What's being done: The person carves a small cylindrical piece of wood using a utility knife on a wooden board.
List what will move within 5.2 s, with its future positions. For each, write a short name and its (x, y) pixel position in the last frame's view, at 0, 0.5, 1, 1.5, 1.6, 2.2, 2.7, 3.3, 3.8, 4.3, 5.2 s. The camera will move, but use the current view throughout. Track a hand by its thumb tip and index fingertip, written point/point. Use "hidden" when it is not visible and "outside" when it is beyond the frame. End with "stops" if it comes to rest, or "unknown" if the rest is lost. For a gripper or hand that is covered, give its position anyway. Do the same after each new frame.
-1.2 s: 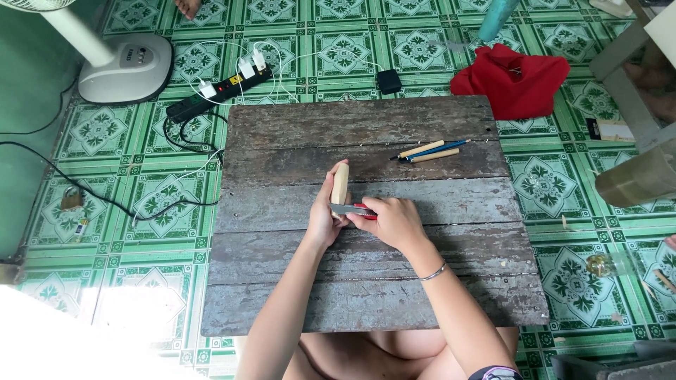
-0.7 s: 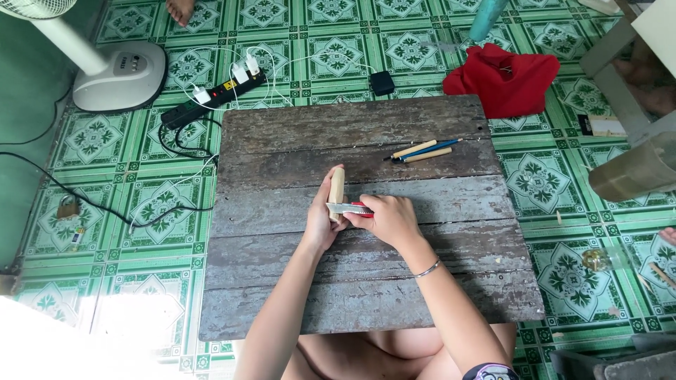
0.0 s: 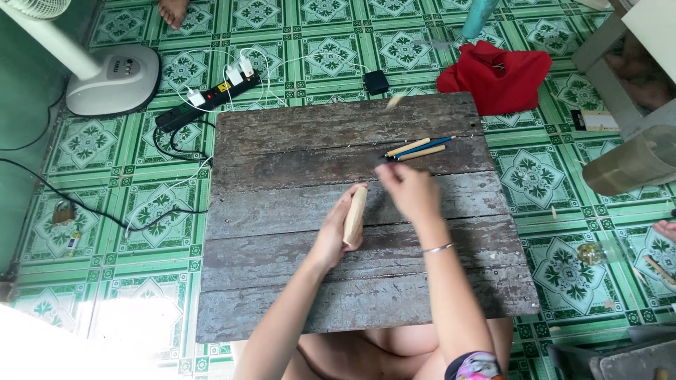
small pale cylindrical wood piece: (355, 215) (340, 195) (334, 192) (334, 192) (334, 191) (336, 190) (339, 192) (341, 194) stops
red utility knife: (397, 172) (364, 200) (358, 211) (359, 211) (358, 210) (359, 208) (361, 206) (363, 204) (365, 201) (369, 198) (377, 187)
left hand: (339, 190)/(354, 176) (329, 182)/(340, 165) (318, 179)/(329, 165) (318, 178)/(330, 165) (318, 178)/(330, 165) (321, 179)/(332, 164) (325, 181)/(337, 166) (327, 181)/(340, 167) (328, 182)/(342, 169) (333, 182)/(347, 170) (334, 182)/(347, 169)
right hand: (376, 177)/(385, 182) (353, 204)/(365, 204) (346, 217)/(367, 218) (348, 217)/(368, 218) (348, 217)/(367, 217) (346, 217)/(366, 212) (348, 216)/(367, 207) (351, 213)/(370, 206) (351, 210)/(370, 202) (355, 207)/(373, 199) (368, 192)/(379, 189)

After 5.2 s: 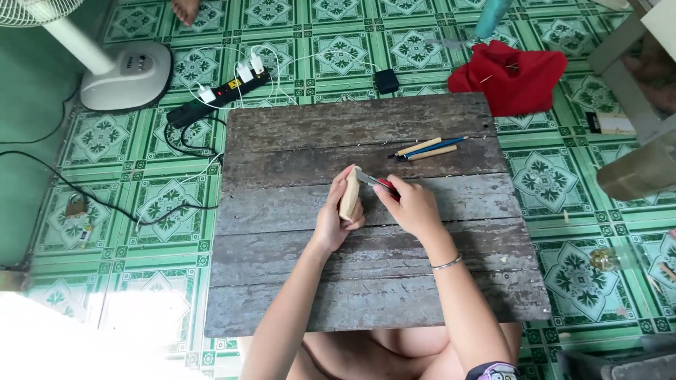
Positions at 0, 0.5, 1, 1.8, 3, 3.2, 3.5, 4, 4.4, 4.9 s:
red utility knife: (384, 185) (386, 184) (372, 198) (368, 203) (367, 204) (366, 205) (365, 202) (387, 184) (397, 183) (392, 186)
left hand: (341, 179)/(355, 166) (348, 184)/(349, 167) (335, 177)/(352, 169) (333, 176)/(350, 167) (329, 174)/(360, 189) (330, 172)/(357, 188) (330, 175)/(354, 189) (333, 177)/(348, 175) (328, 172)/(351, 178) (352, 186)/(365, 179)
right hand: (375, 189)/(386, 187) (377, 190)/(385, 191) (362, 201)/(378, 205) (355, 209)/(376, 208) (354, 210)/(370, 207) (352, 211)/(369, 207) (352, 210)/(368, 200) (372, 188)/(385, 190) (374, 193)/(375, 170) (374, 194)/(368, 170)

